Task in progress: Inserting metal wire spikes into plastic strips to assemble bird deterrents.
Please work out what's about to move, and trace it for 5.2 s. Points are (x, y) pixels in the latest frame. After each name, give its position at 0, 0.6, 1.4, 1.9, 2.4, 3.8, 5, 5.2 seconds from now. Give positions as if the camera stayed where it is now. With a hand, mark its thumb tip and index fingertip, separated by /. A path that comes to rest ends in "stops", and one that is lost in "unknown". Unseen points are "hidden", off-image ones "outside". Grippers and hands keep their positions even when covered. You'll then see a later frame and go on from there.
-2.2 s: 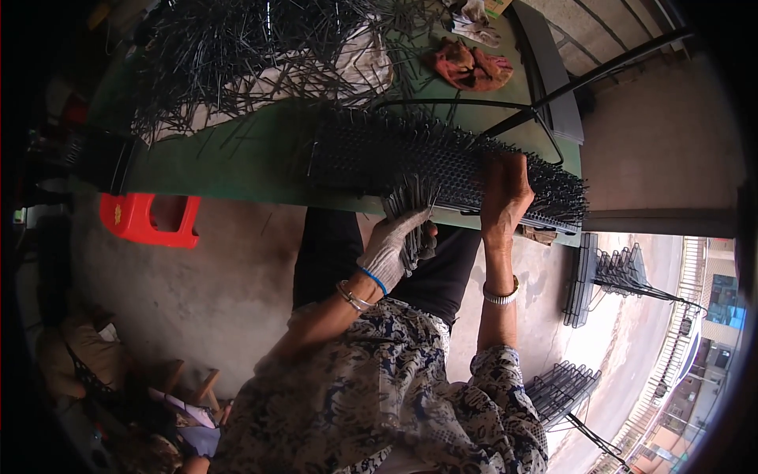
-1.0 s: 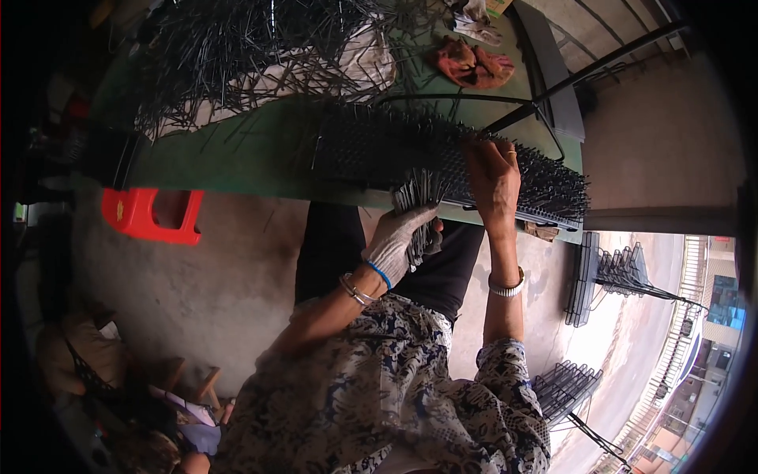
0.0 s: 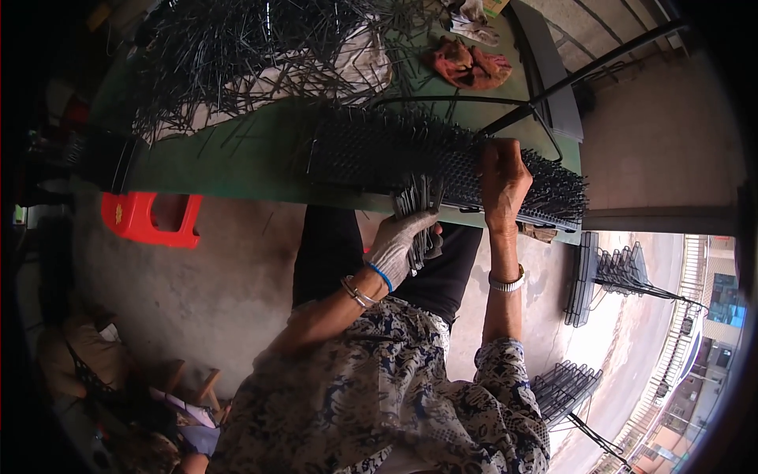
left hand: (430, 212)/(434, 216) (432, 212)/(433, 215) (435, 214)/(436, 217) (438, 215)/(439, 217) (438, 215)/(439, 216) (439, 217)/(439, 221) (445, 215)/(446, 219) (446, 216)/(448, 221)
right hand: (494, 146)/(493, 148) (471, 156)/(477, 159) (501, 152)/(499, 149) (478, 145)/(480, 149) (459, 192)/(456, 192) (506, 154)/(503, 149) (511, 147)/(511, 147) (508, 144)/(507, 142)

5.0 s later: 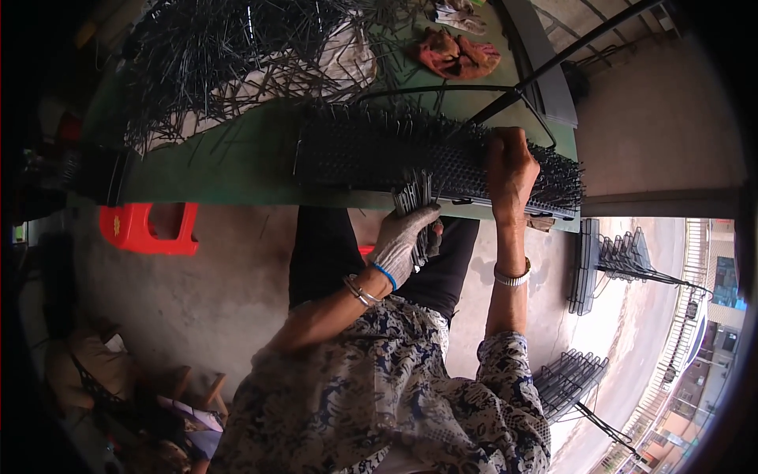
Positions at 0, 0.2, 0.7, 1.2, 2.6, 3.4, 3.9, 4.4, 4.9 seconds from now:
metal wire spike: hidden hidden hidden hidden hidden (453, 213) (495, 160) hidden hidden
right hand: (500, 137)/(500, 136) (497, 134)/(496, 132) (490, 134)/(488, 131) (459, 186)/(457, 188) (485, 147)/(486, 144) (468, 184)/(468, 183) (505, 145)/(506, 146) (490, 157)/(490, 146) (505, 176)/(504, 175)

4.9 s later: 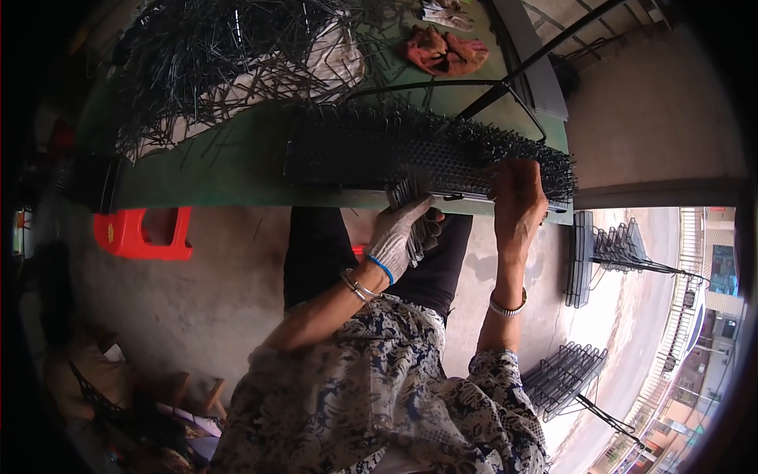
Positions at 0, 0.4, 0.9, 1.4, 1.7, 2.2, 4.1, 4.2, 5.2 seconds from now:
right hand: (496, 170)/(494, 169) (507, 143)/(508, 142) (499, 143)/(500, 142) (494, 139)/(496, 138) (484, 137)/(485, 136) (455, 192)/(445, 189) (487, 147)/(488, 142) (487, 147)/(488, 142) (488, 190)/(486, 190)

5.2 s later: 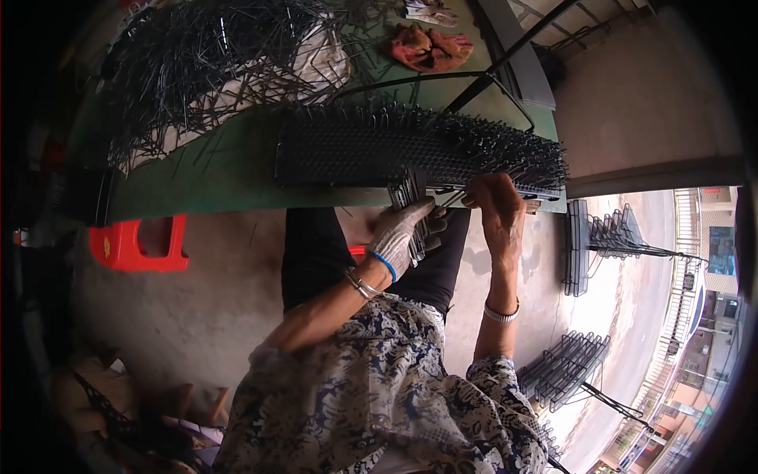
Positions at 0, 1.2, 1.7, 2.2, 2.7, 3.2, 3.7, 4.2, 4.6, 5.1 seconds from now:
metal wire spike: (452, 199) (481, 160) (482, 160) hidden hidden hidden hidden hidden hidden hidden
metal wire spike: hidden hidden hidden hidden (445, 197) (460, 202) (483, 177) (484, 182) (480, 181) (485, 163)
left hand: (429, 200)/(433, 202) (428, 197)/(433, 201) (431, 201)/(438, 204) (432, 203)/(435, 207) (438, 209)/(443, 214) (432, 203)/(437, 206) stops
right hand: (480, 183)/(477, 182) (487, 154)/(486, 150) (484, 155)/(486, 151) (482, 156)/(486, 146) (460, 188)/(458, 181) (488, 189)/(484, 189) (507, 168)/(505, 164) (515, 174)/(512, 172) (508, 171)/(505, 169) (488, 161)/(489, 152)

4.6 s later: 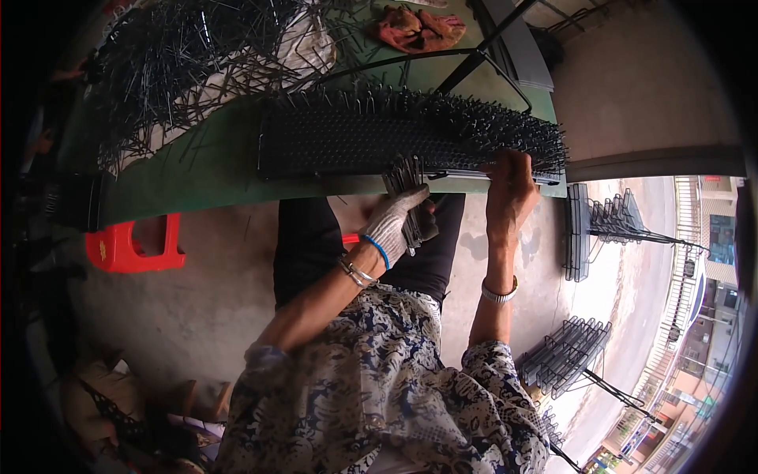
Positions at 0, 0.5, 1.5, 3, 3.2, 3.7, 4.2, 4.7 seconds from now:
bundle of metal wires: (410, 198) (412, 198) (416, 210) (423, 216) (424, 216) (408, 195) (406, 194) (414, 199)
metal wire spike: (476, 166) (481, 147) hidden hidden hidden hidden hidden hidden
metal wire spike: hidden hidden hidden (444, 196) (451, 222) (496, 167) (496, 164) (490, 159)
left hand: (423, 187)/(427, 193) (426, 189)/(428, 196) (433, 201)/(439, 206) (437, 210)/(442, 215) (441, 210)/(446, 214) (422, 183)/(426, 186) (416, 181)/(423, 188) (428, 191)/(434, 198)
right hand: (505, 155)/(502, 154) (485, 145)/(485, 136) (482, 189)/(481, 183) (462, 186)/(461, 181) (476, 193)/(474, 191) (513, 156)/(512, 153) (510, 155)/(506, 146) (494, 155)/(495, 145)

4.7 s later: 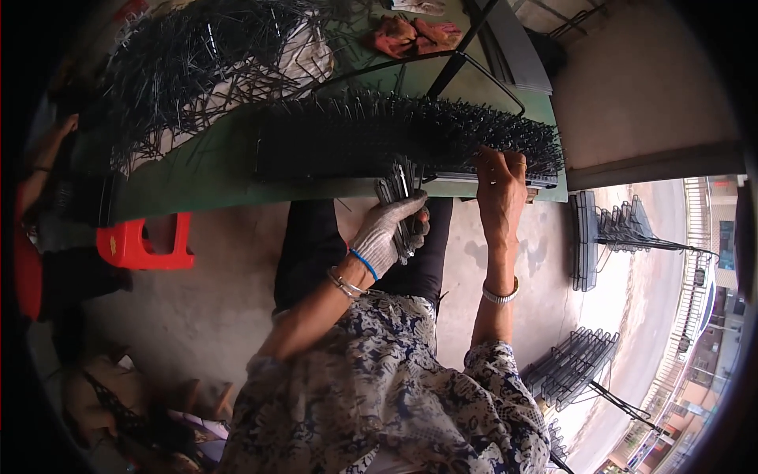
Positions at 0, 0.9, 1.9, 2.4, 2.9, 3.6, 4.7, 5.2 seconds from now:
bundle of metal wires: (404, 204) (386, 199) (387, 204) (386, 197) (383, 198) (387, 204) (257, 183) (224, 159)
metal wire spike: hidden hidden (412, 192) (456, 131) hidden hidden hidden hidden
metal wire spike: hidden hidden hidden hidden hidden (409, 193) (370, 165) (433, 180)
left hand: (418, 196)/(424, 203) (397, 181)/(402, 185) (400, 186)/(405, 192) (398, 186)/(405, 189) (399, 189)/(405, 193) (407, 197)/(411, 202) (272, 167)/(288, 180) (231, 148)/(231, 148)
right hand: (483, 159)/(485, 149) (465, 112)/(466, 111) (432, 162)/(429, 162) (467, 119)/(468, 115) (438, 133)/(437, 131) (418, 172)/(418, 172) (403, 138)/(402, 139) (453, 181)/(452, 179)

